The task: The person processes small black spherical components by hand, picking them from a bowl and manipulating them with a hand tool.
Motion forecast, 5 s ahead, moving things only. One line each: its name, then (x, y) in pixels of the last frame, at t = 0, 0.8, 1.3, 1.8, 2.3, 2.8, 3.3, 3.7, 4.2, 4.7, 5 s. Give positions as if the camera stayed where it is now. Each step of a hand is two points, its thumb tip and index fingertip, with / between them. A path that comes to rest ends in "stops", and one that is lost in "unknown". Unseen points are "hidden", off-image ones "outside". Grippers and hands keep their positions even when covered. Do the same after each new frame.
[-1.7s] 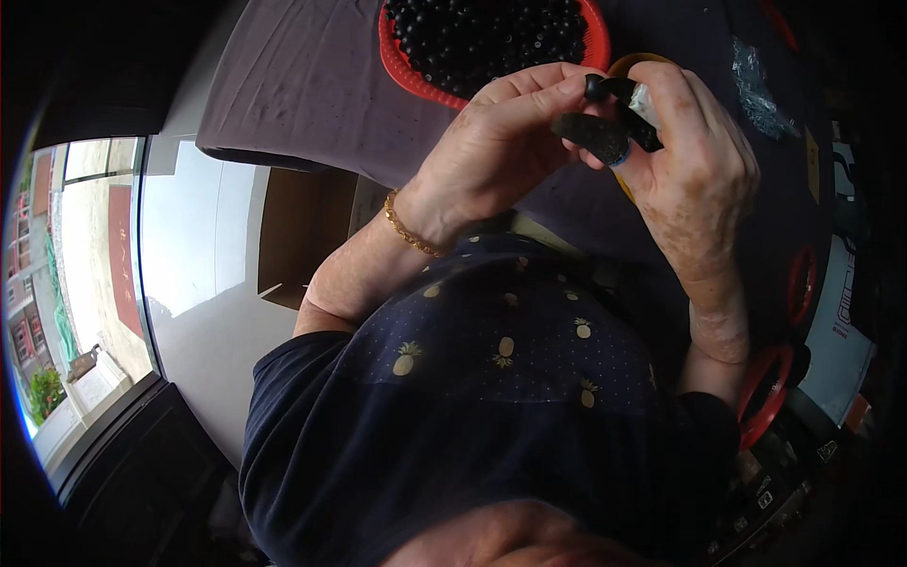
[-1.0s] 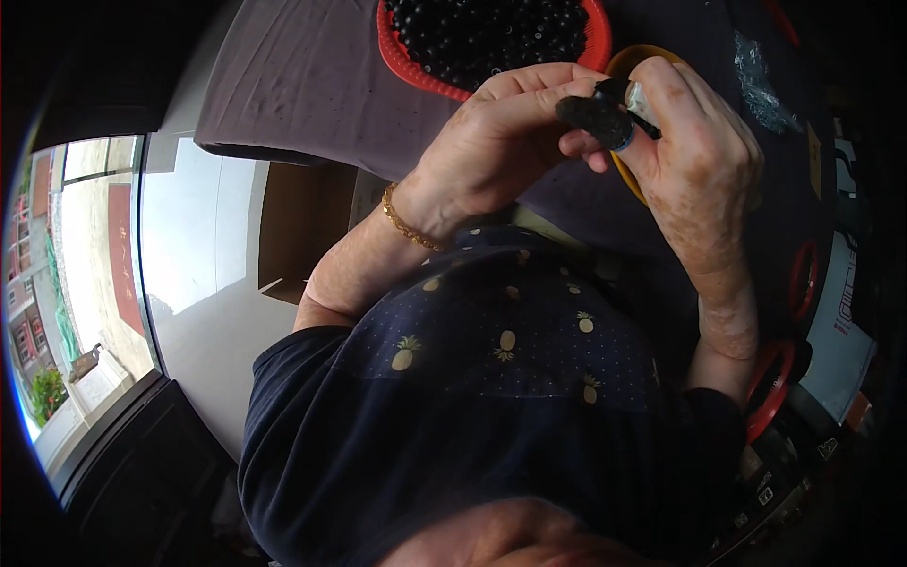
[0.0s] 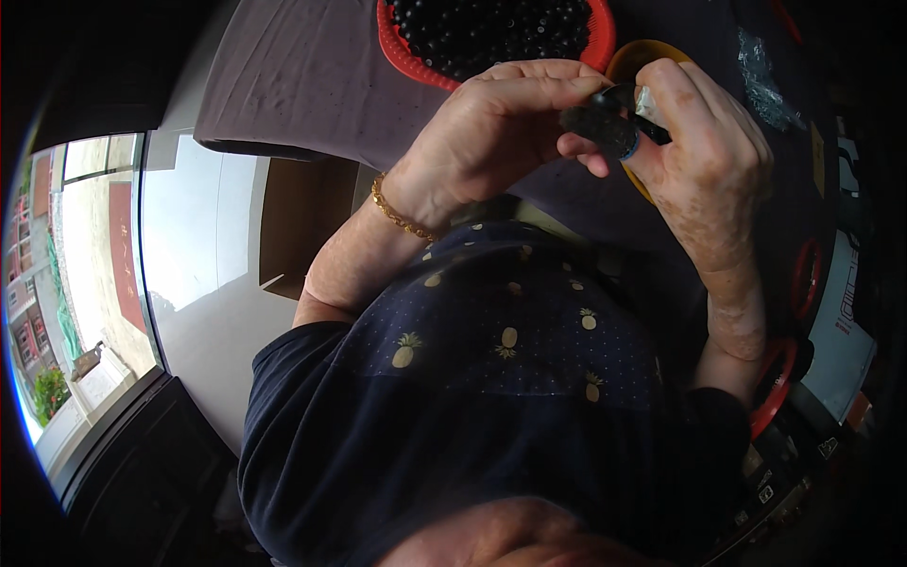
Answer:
small black bead: (605, 99) (606, 84) (607, 77) (611, 77) (612, 77) (614, 77) (611, 69) (619, 76) (618, 80) (616, 102) (615, 111)
small knife with white-taped handle: (645, 102) (666, 105) (648, 96) (647, 100) (654, 99) (652, 165) (624, 154) (660, 103) (654, 94) (654, 109) (655, 117)
left hand: (572, 75)/(616, 88) (577, 60)/(629, 84) (577, 61)/(624, 69) (586, 62)/(628, 77) (588, 68)/(629, 76) (599, 63)/(639, 81) (585, 64)/(628, 72) (590, 65)/(628, 64) (593, 76)/(630, 75) (599, 78)/(626, 94) (610, 85)/(631, 107)
right hand: (603, 112)/(647, 90) (601, 119)/(666, 97) (595, 106)/(652, 85) (606, 98)/(651, 90) (609, 98)/(658, 89) (608, 151)/(650, 100) (614, 125)/(619, 88) (606, 108)/(655, 60) (614, 97)/(653, 69) (624, 105)/(659, 90) (622, 116)/(658, 91)

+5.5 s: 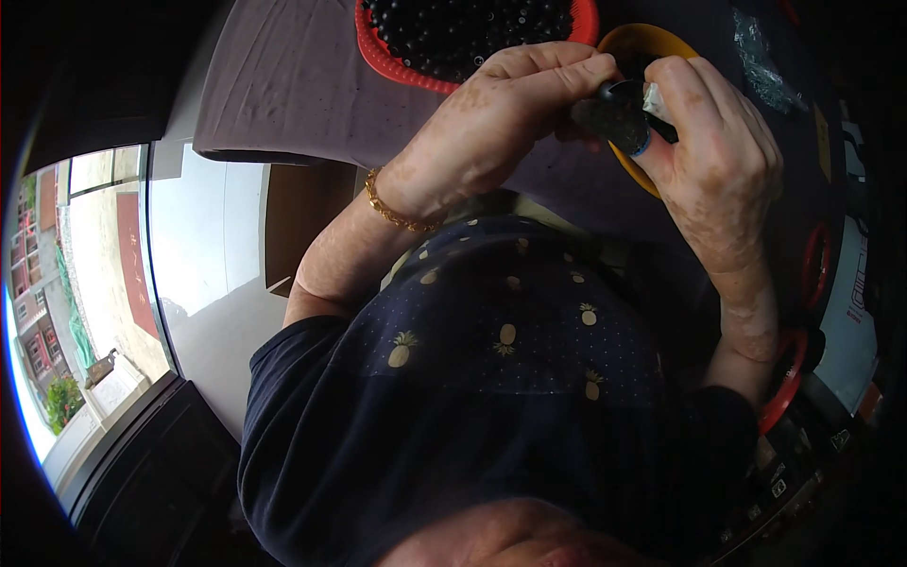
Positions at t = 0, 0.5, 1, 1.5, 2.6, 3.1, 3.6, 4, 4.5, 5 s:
small black bead: (608, 91) (605, 86) (608, 87) (604, 81) (603, 81) (617, 71) (605, 61) (601, 65) (586, 69) (603, 68)
small knife with white-taped handle: (652, 99) (646, 95) (642, 104) (652, 92) (652, 94) (672, 92) (666, 91) (647, 92) (642, 88) (642, 83)
left hand: (600, 65)/(625, 73) (597, 60)/(621, 71) (602, 60)/(626, 71) (591, 52)/(622, 65) (585, 52)/(620, 71) (585, 44)/(634, 65) (581, 46)/(622, 61) (571, 54)/(605, 55) (559, 62)/(594, 57) (577, 77)/(612, 55)
right hand: (601, 106)/(649, 73) (593, 99)/(646, 77) (607, 102)/(645, 84) (598, 91)/(650, 67) (614, 90)/(655, 72) (629, 89)/(666, 61) (626, 88)/(660, 63) (620, 89)/(647, 64) (625, 94)/(642, 64) (585, 86)/(637, 70)

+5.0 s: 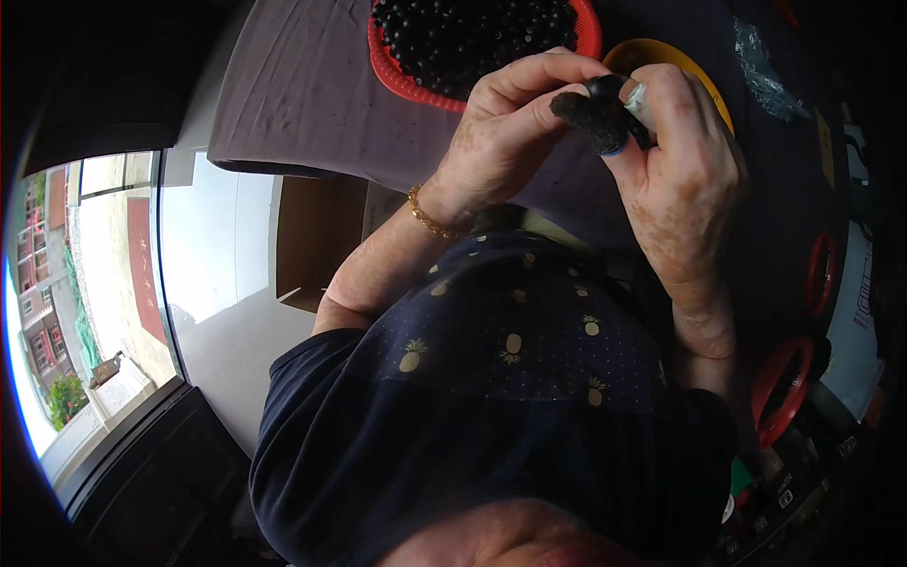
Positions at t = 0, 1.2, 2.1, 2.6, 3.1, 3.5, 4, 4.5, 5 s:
small black bead: (599, 88) (589, 82) (580, 76) (582, 73) (586, 79) (595, 94) (576, 89) (578, 87) (571, 80)
small knife with white-taped handle: (636, 101) (626, 93) (634, 95) (613, 82) (613, 89) (619, 101) (616, 97) (612, 92) (620, 136)
left hand: (575, 98)/(608, 75) (568, 94)/(595, 75) (553, 80)/(591, 63) (555, 88)/(583, 63) (555, 89)/(590, 71) (568, 88)/(610, 84) (544, 73)/(598, 94) (555, 70)/(600, 81) (546, 60)/(594, 75)
right hand: (583, 106)/(632, 88) (580, 102)/(626, 75) (585, 103)/(625, 78) (565, 90)/(609, 61) (564, 95)/(616, 78) (578, 110)/(620, 88) (608, 83)/(639, 53) (573, 97)/(604, 63) (619, 120)/(616, 108)

